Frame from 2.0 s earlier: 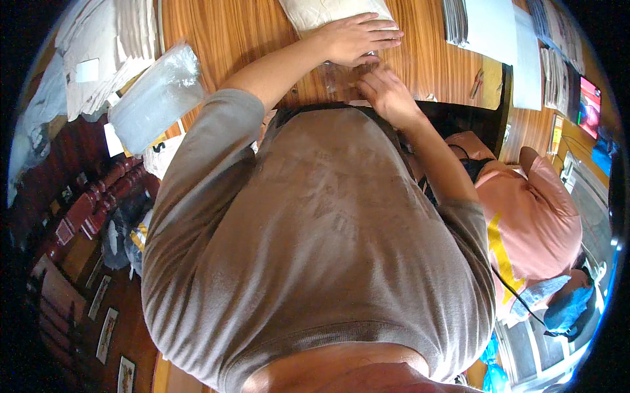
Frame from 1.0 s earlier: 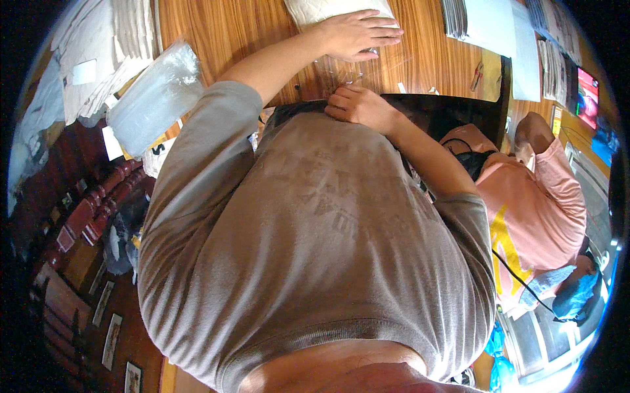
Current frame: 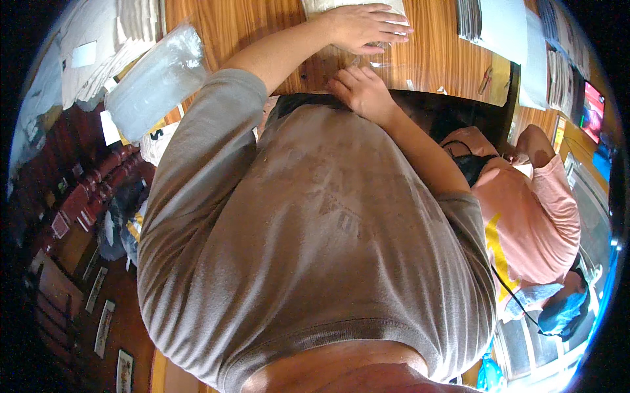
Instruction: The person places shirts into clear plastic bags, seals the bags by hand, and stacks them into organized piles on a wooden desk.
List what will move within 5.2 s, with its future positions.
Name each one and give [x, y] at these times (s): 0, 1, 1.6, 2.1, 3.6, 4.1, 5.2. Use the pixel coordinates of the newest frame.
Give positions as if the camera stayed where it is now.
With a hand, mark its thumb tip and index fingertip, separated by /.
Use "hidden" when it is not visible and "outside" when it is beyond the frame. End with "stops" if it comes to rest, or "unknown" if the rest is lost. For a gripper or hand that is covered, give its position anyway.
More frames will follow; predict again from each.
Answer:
beige shirt packed in clear bag: [352, 6] [348, 24] outside outside outside outside outside
left hand: [382, 50]/[406, 35] [311, 90]/[325, 78] outside outside [342, 5]/outside [366, 1]/outside [366, 3]/outside
right hand: [339, 94]/[333, 83] [400, 96]/[392, 80] outside/[398, 13] [403, 3]/[392, 9] outside outside outside

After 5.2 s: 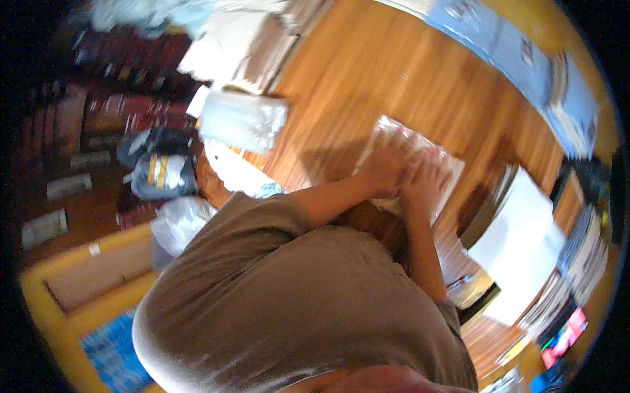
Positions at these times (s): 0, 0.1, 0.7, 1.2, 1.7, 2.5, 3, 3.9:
beige shirt packed in clear bag: [409, 169] [407, 169] [389, 186] [352, 149] [345, 166] outside outside [286, 4]
folded beige shirt with navy tag: [224, 47] [224, 47] [224, 47] [224, 47] [224, 47] [224, 47] [224, 47] [237, 53]
left hand: [410, 174]/[420, 147] [410, 173]/[419, 143] [377, 169]/[365, 141] [334, 125]/[360, 134] [350, 150]/[353, 125] outside outside [212, 47]/[212, 51]
right hand: [409, 164]/[429, 149] [410, 162]/[432, 148] [434, 190]/[448, 186] [392, 205]/[397, 187] [345, 195]/[354, 173] [445, 15]/[451, 20] outside/[447, 3] [254, 41]/[276, 34]

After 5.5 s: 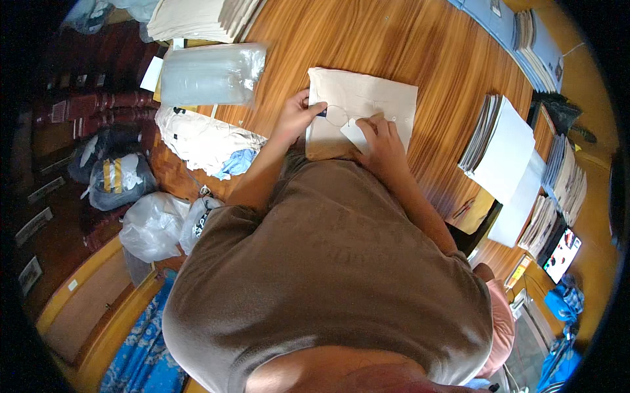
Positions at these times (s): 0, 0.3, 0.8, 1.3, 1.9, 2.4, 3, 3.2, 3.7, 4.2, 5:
bundle of clear plastic bags: [212, 75] [212, 75] [212, 75] [212, 75] [208, 73] [186, 73] [189, 67] [189, 68] [199, 76] stops
single clear plastic bag: hidden hidden hidden hidden hidden hidden [206, 14] [209, 8] [448, 23] [459, 57] [409, 59]
left hand: [323, 105]/[324, 97] [324, 103]/[323, 95] [317, 156]/[314, 153] [296, 123]/[290, 116] [212, 96]/[205, 74] [217, 108]/[166, 66] [216, 75]/[177, 39] [212, 94]/[162, 57] [202, 100]/[195, 75] [360, 93]/[362, 72] [361, 43]/[368, 43]
right hand: [360, 148]/[365, 124] [398, 127]/[410, 115] [411, 93]/[430, 86] [402, 133]/[409, 125] [255, 48]/[260, 44] [211, 37]/[217, 18] outside outside unknown

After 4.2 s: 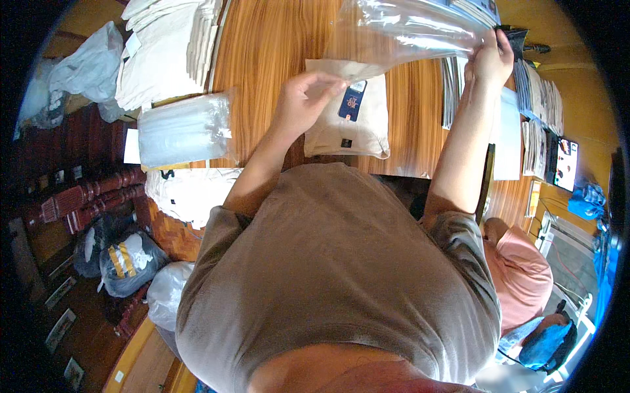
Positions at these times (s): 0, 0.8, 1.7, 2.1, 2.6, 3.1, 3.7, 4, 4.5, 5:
folded beige shirt with navy tag: [348, 110] [348, 110] [348, 110] [348, 110] [348, 110] [348, 110] [345, 109] [344, 110] [343, 113] [339, 99]
single clear plastic bag: [408, 34] [368, 52] [328, 16] [327, 14] [348, 32] [342, 43] [344, 42] [344, 45] [341, 78] [336, 91]
left hand: [342, 95]/[336, 76] [324, 52]/[329, 50] [320, 36]/[317, 9] [308, 29]/[312, 20] [310, 57]/[309, 59] [304, 76]/[299, 80] [317, 81]/[315, 73] [311, 78]/[310, 74] [306, 124]/[306, 122] [349, 140]/[351, 126]
right hand: [489, 32]/[497, 34] [408, 56]/[402, 57] [357, 27]/[348, 36] [363, 16]/[358, 12] [373, 66]/[378, 64] [375, 79]/[378, 74] [377, 80]/[379, 78] [380, 82]/[381, 82] [382, 128]/[386, 125] [389, 135]/[387, 141]

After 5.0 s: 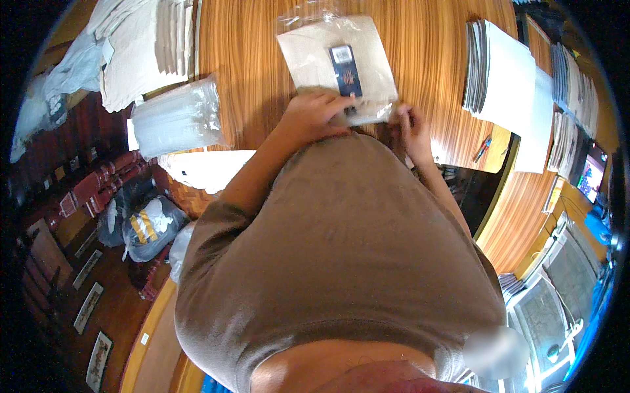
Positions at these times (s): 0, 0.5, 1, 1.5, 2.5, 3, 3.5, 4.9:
folded beige shirt with navy tag: [338, 71] [326, 62] [346, 90] [365, 71] [337, 35] [340, 51] stops
single clear plastic bag: [335, 61] [330, 64] [353, 92] [370, 58] [335, 36] [339, 40] [344, 43] [349, 55]
left hand: [349, 120]/[351, 104] [376, 154]/[386, 141] [339, 122]/[358, 114] [300, 46]/[281, 25] [377, 77]/[398, 64] [376, 89]/[397, 81] [376, 89]/[402, 83] [382, 92]/[406, 89]
right hand: [398, 111]/[396, 116] [362, 77]/[368, 96] [409, 135]/[404, 130] [409, 54]/[406, 54] [400, 92]/[399, 88] [402, 120]/[403, 112] [385, 126]/[384, 120] [343, 131]/[341, 122]

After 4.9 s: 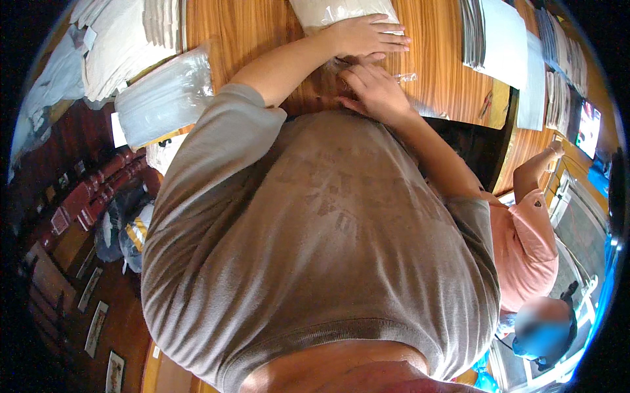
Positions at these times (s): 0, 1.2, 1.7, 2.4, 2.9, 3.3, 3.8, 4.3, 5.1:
folded beige shirt with navy tag: [345, 12] [335, 22] [328, 6] [326, 0] [346, 10] [352, 8] [354, 1] [352, 11] outside
single clear plastic bag: [346, 16] [333, 27] [326, 12] [322, 5] [342, 15] [346, 21] [346, 24] [346, 21] outside
left hand: [382, 53]/[405, 49] [298, 73]/[300, 65] [283, 23]/[285, 27] [326, 22]/outside [320, 21]/outside [353, 15]/outside [351, 17]/outside [354, 20]/outside [238, 8]/outside
right hand: [349, 90]/[346, 81] [398, 50]/[396, 49] [378, 10]/[378, 18] [370, 7]/[379, 13] outside [355, 7]/outside [351, 10]/outside [350, 4]/outside [410, 49]/[419, 38]

